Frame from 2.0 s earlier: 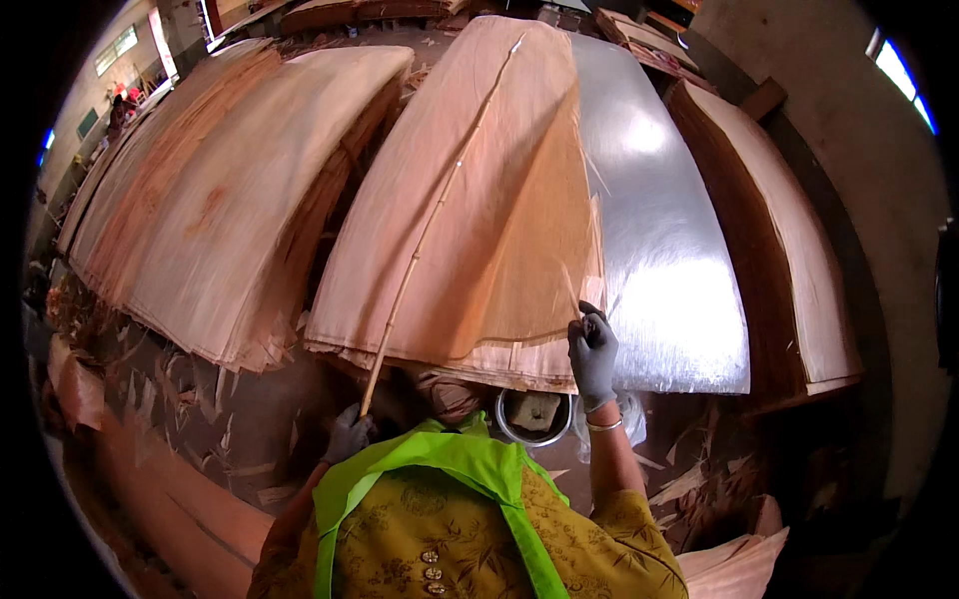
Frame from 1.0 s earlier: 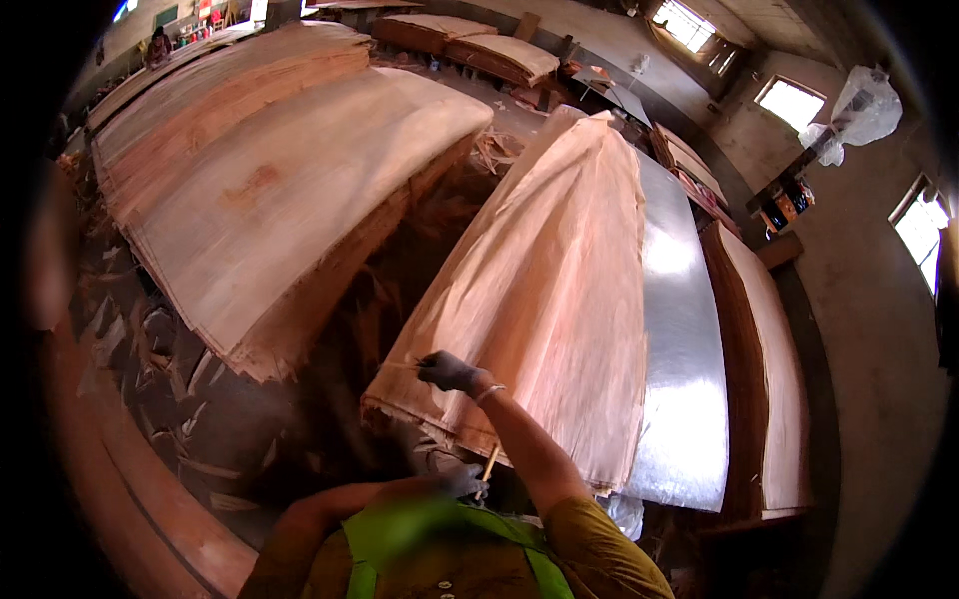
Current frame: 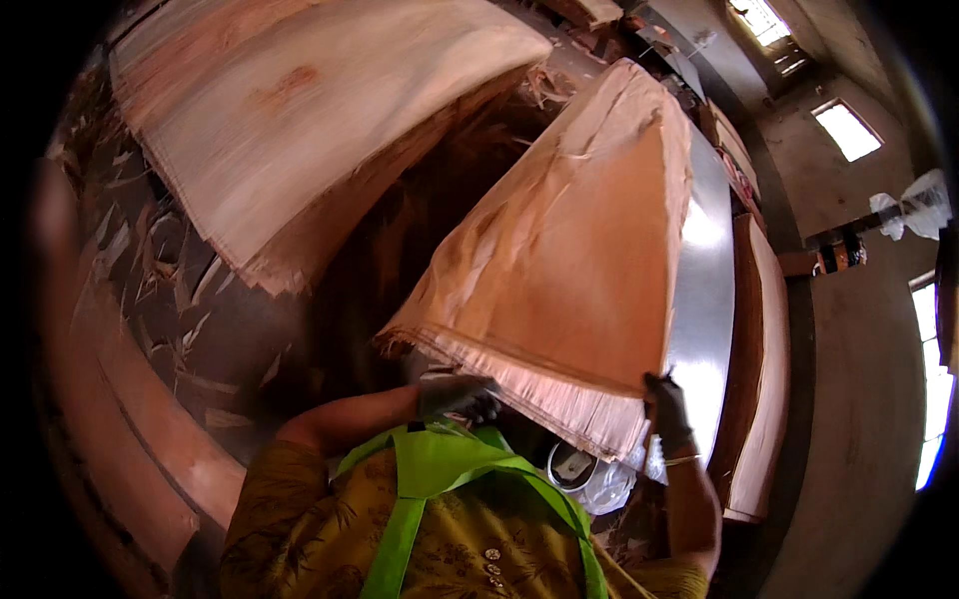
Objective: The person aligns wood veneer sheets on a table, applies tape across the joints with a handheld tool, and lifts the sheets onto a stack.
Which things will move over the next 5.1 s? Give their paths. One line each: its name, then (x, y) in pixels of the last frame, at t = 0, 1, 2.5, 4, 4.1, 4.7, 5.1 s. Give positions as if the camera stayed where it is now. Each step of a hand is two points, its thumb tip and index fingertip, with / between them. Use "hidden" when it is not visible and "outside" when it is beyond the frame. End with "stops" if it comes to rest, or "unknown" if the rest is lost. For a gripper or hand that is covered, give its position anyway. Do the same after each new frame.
thin wood veneer sheet: (569, 255) (571, 254) (691, 314) (656, 314) (657, 316) (664, 297) (663, 299)
left hand: (495, 387)/(496, 404) (378, 272)/(375, 266) (511, 340)/(499, 299) (526, 356)/(506, 332) (527, 357)/(513, 335) (512, 343)/(506, 334) (510, 339)/(507, 334)
right hand: (649, 374)/(653, 389) (704, 376)/(707, 387) (692, 470)/(692, 483) (671, 457)/(664, 466) (665, 465)/(661, 473) (640, 489)/(638, 494) (656, 479)/(654, 487)

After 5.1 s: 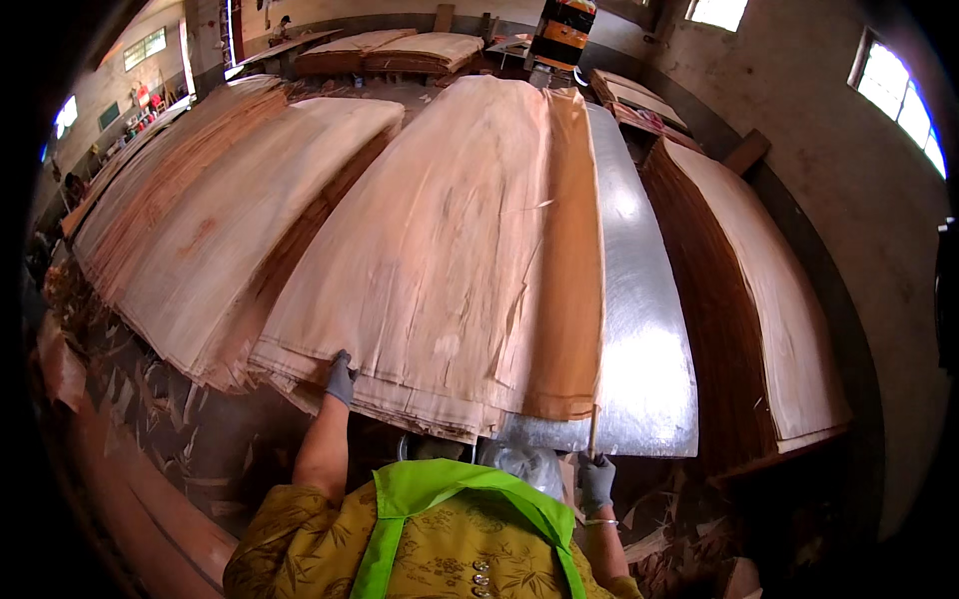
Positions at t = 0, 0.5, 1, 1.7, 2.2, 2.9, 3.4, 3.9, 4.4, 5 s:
long bamboo stick: (596, 412) (645, 436) (653, 419) (598, 373) (674, 366) (744, 404) (774, 412) (810, 368) (794, 347) (794, 347)
thin wood veneer sheet: (457, 247) (485, 240) (513, 246) (502, 261) (512, 282) (545, 276) (586, 289) (562, 300) (573, 307) (557, 302)
left hand: (345, 351)/(348, 350) (342, 348)/(343, 348) (328, 330)/(332, 331) (305, 335)/(316, 332) (294, 330)/(304, 327) (554, 423)/(550, 400) (662, 447)/(670, 425) (660, 437)/(660, 415) (675, 451)/(672, 427) (583, 532)/(567, 525)
right hand: (583, 453)/(585, 465) (634, 493)/(636, 495) (648, 512)/(649, 517) (583, 538)/(587, 547) (598, 596)/outside (650, 596)/outside (685, 590)/(685, 596) (766, 506)/(763, 514) (759, 415)/(760, 404) (648, 485)/(638, 485)

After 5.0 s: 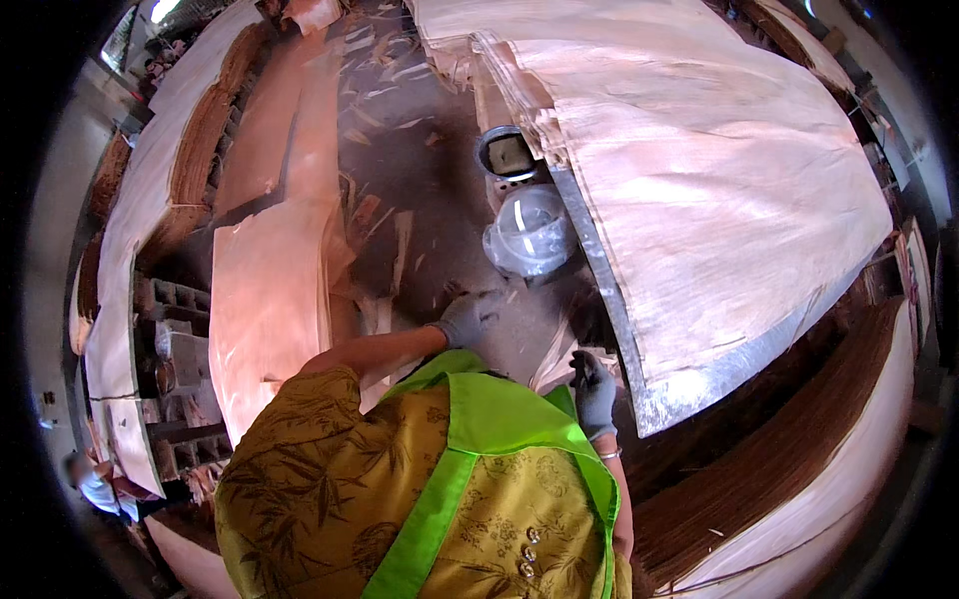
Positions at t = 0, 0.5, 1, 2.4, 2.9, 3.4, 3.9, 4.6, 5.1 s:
white tape strip: hidden hidden (526, 230) (499, 71) (409, 98) (345, 180) (501, 230) (509, 245) (486, 210)
small black knife: (577, 377) (547, 337) (537, 308) (527, 296) (540, 296) (560, 300) (548, 302) (508, 275) (515, 293)
left hand: (498, 318)/(500, 298) (531, 236)/(528, 234) (523, 222)/(526, 223) (460, 29)/(472, 29) (286, 13)/(301, 5) (130, 71)/(126, 62) (458, 209)/(471, 200) (511, 256)/(511, 255) (476, 196)/(485, 191)
right hand: (583, 368)/(579, 353) (556, 296)/(556, 299) (555, 270)/(554, 278) (560, 263)/(555, 268) (582, 267)/(579, 265) (590, 262)/(591, 257) (581, 267)/(578, 269) (522, 244)/(518, 248) (511, 272)/(513, 272)

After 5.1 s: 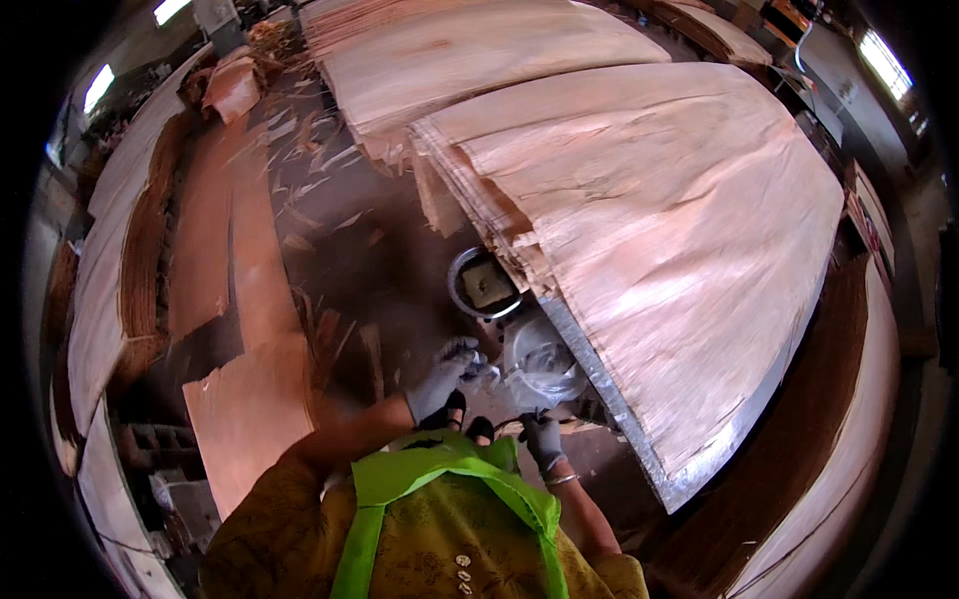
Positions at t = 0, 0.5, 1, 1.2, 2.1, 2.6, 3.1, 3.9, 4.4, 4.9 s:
white tape strip: (491, 374) (470, 368) (482, 318) (509, 306) (346, 261) (388, 366) (616, 565) (710, 467) (693, 436) (694, 443)
small black knife: (527, 428) (492, 399) (547, 363) (559, 343) (491, 314) (461, 332) (612, 586) (716, 479) (706, 441) (701, 438)
left hand: (477, 362)/(484, 352) (453, 353)/(458, 342) (453, 301)/(454, 297) (476, 295)/(472, 290) (283, 237)/(279, 238) (389, 334)/(392, 323) (626, 523)/(638, 516) (671, 453)/(683, 447) (678, 453)/(684, 447) (682, 453)/(691, 441)
right hand: (520, 410)/(519, 406) (485, 390)/(483, 392) (548, 355)/(544, 351) (586, 327)/(558, 316) (496, 299)/(493, 297) (456, 343)/(458, 325) (609, 580)/(613, 575) (710, 474)/(706, 474) (696, 443)/(690, 443) (689, 443)/(685, 446)

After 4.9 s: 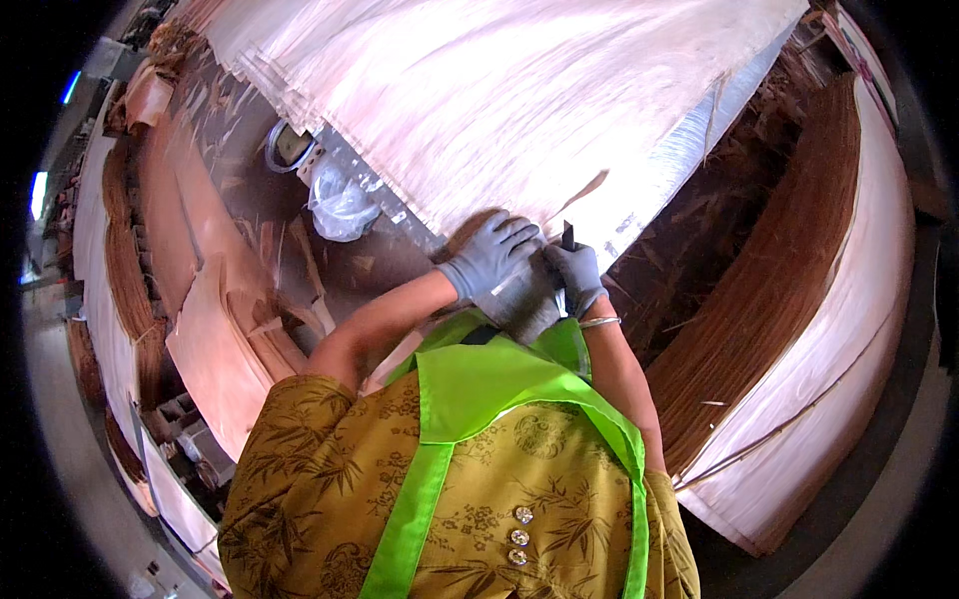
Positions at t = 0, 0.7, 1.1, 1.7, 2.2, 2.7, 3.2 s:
white tape strip: (548, 247) (545, 248) (555, 270) hidden hidden hidden hidden
small black knife: (568, 241) (569, 241) (569, 244) (579, 239) (582, 241) (580, 243) (592, 244)
left hand: (521, 260)/(533, 243) (529, 258)/(534, 237) (531, 256)/(536, 239) (544, 268)/(549, 245) (536, 268)/(545, 240) (542, 274)/(552, 241) (537, 254)/(545, 240)
right hand: (547, 248)/(546, 253) (552, 249)/(547, 257) (550, 248)/(549, 252) (559, 247)/(555, 253) (562, 247)/(557, 248) (560, 253)/(558, 255) (578, 248)/(575, 244)

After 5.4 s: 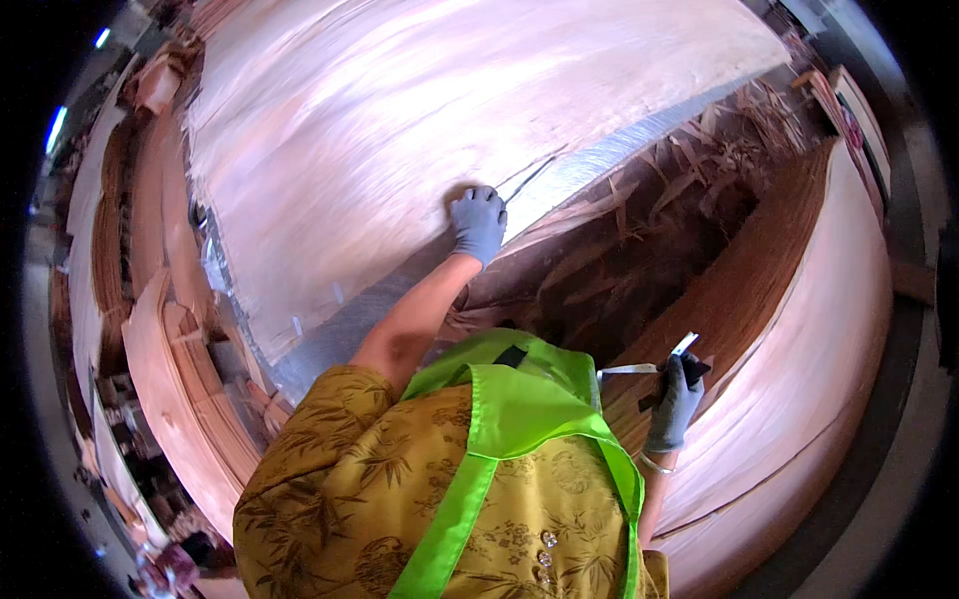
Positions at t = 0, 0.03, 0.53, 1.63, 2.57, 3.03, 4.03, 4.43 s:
white tape strip: (647, 367) (651, 353) (596, 241) (511, 197) (659, 286) (718, 199) (755, 111) (737, 95)
small black knife: (677, 382) (674, 369) (617, 245) (523, 190) (696, 279) (736, 214) (766, 117) (746, 95)
left hand: (505, 211)/(502, 207) (504, 209)/(501, 205) (484, 210)/(488, 203) (491, 222)/(493, 202) (475, 229)/(465, 196) (727, 200)/(729, 198) (730, 98)/(731, 84) (736, 79)/(742, 73)
right hand: (674, 358)/(673, 355) (672, 349)/(670, 344) (603, 245)/(602, 248) (499, 198)/(505, 194) (678, 272)/(678, 275) (725, 212)/(721, 215) (759, 115)/(758, 116) (737, 90)/(736, 92)

